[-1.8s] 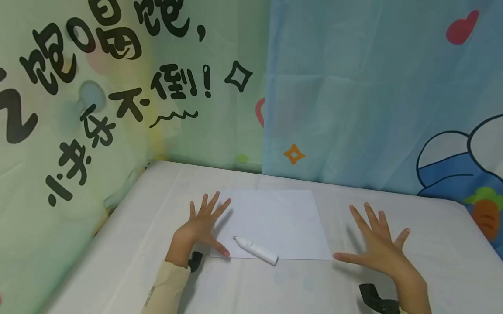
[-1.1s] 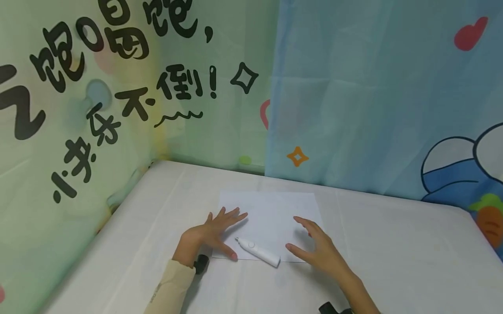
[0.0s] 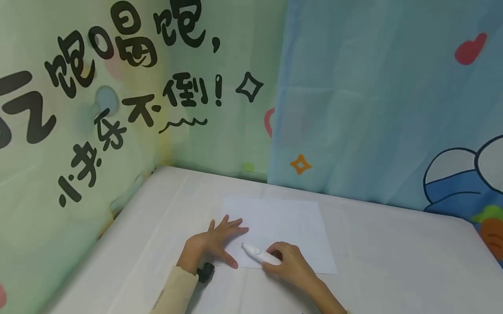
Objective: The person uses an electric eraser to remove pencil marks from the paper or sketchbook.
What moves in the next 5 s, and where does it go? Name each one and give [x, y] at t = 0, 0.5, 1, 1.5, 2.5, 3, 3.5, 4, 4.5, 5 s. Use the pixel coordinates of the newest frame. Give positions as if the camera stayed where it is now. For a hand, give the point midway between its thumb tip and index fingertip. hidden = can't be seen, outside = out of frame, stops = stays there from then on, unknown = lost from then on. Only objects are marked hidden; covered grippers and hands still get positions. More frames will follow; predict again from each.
white electric eraser: [263, 256] [272, 250] [280, 241] [306, 231] [323, 234] [330, 232] [330, 225] [329, 221] [329, 217] [328, 212]
right hand: [279, 252] [287, 245] [294, 234] [319, 224] [334, 228] [340, 227] [340, 221] [338, 216] [337, 212] [335, 207]

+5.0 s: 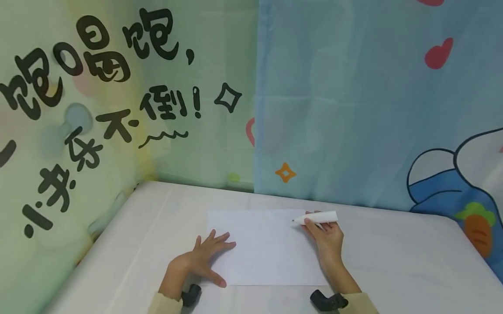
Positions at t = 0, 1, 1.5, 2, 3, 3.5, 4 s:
white electric eraser: [316, 218] [311, 208] stops

